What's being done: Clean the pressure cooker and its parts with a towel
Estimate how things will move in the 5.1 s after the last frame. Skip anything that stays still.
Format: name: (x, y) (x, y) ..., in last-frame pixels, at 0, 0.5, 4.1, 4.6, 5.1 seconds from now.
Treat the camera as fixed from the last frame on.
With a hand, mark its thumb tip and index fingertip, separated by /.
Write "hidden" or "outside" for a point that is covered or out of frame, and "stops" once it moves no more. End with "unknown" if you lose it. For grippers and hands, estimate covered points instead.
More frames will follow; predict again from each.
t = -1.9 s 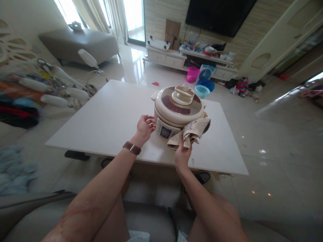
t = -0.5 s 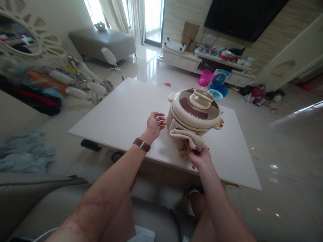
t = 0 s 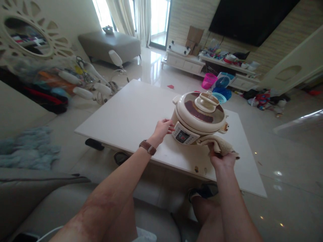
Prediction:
left hand: (173, 123)/(171, 122) (190, 144)/(181, 128) stops

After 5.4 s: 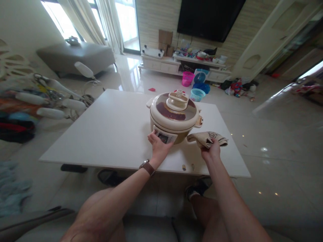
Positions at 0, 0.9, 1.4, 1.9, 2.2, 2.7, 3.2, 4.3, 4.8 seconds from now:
beige patterned towel: (208, 140) (201, 145) (206, 145) (206, 145) (206, 145) (206, 145) (206, 145) hidden (200, 145)
left hand: (171, 141)/(158, 131) (174, 139)/(153, 125) (178, 150)/(159, 133) (175, 151)/(161, 134) (167, 145)/(152, 129) (158, 139)/(149, 123) (155, 134)/(149, 121) (163, 136)/(157, 124) (160, 134)/(158, 124)
right hand: (210, 138)/(209, 134) (216, 143)/(218, 141) (201, 126)/(201, 128) (201, 123)/(200, 129) (195, 130)/(194, 136) (198, 133)/(192, 140) (191, 128)/(191, 137) unknown

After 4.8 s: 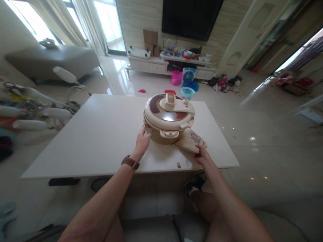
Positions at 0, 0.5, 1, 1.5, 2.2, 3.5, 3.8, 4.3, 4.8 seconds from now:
beige patterned towel: (192, 142) (184, 150) (129, 136) (156, 113) (145, 111) hidden (141, 128) (151, 138) (140, 125)
left hand: (152, 136)/(149, 126) (169, 150)/(180, 161) (131, 132)/(130, 130) (162, 132)/(160, 114) (160, 127)/(153, 114) unknown
right hand: (195, 145)/(197, 144) (183, 152)/(186, 149) (171, 158)/(173, 157) (172, 155)/(175, 155) (188, 138)/(189, 137) (191, 125)/(191, 126) (191, 123)/(190, 127) (187, 122)/(186, 128) (187, 123)/(186, 128)

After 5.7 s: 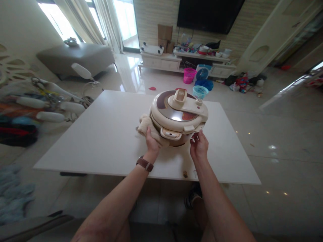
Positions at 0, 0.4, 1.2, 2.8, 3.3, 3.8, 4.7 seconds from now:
beige patterned towel: (147, 128) (166, 114) (149, 132) (176, 149) (173, 149) (170, 149) (170, 133)
left hand: (147, 127)/(150, 122) (173, 129)/(173, 118) (159, 134)/(161, 131) (192, 157)/(188, 146) unknown
right hand: (201, 127)/(198, 135) (200, 127)/(197, 135) (201, 127)/(198, 135) (201, 128)/(198, 134) (201, 130)/(200, 135) (198, 133)/(181, 141) (182, 138)/(180, 133)

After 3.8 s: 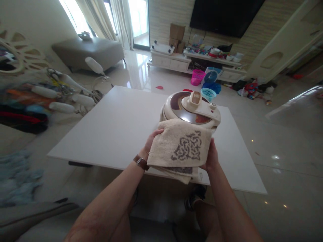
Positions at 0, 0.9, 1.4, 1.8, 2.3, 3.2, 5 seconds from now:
beige patterned towel: (179, 149) (184, 134) (233, 117) (198, 118) (223, 122) (209, 142) hidden
right hand: (209, 137)/(191, 143) (195, 141)/(192, 135) (216, 128)/(216, 127) (191, 134)/(191, 127) (214, 131)/(214, 131) (207, 142)/(210, 139) unknown

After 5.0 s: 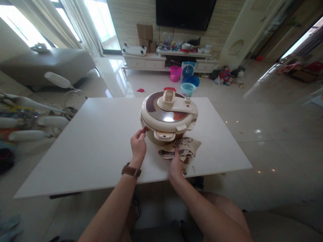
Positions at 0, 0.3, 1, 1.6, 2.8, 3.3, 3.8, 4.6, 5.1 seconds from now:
cream pressure cooker: (168, 118) (168, 118) (168, 118) (168, 118) (168, 118) (169, 118) (163, 118) (152, 116) (153, 116)
beige patterned towel: hidden (178, 150) (177, 148) (200, 116) (203, 127) (203, 128) (199, 128) (194, 129) (194, 131)

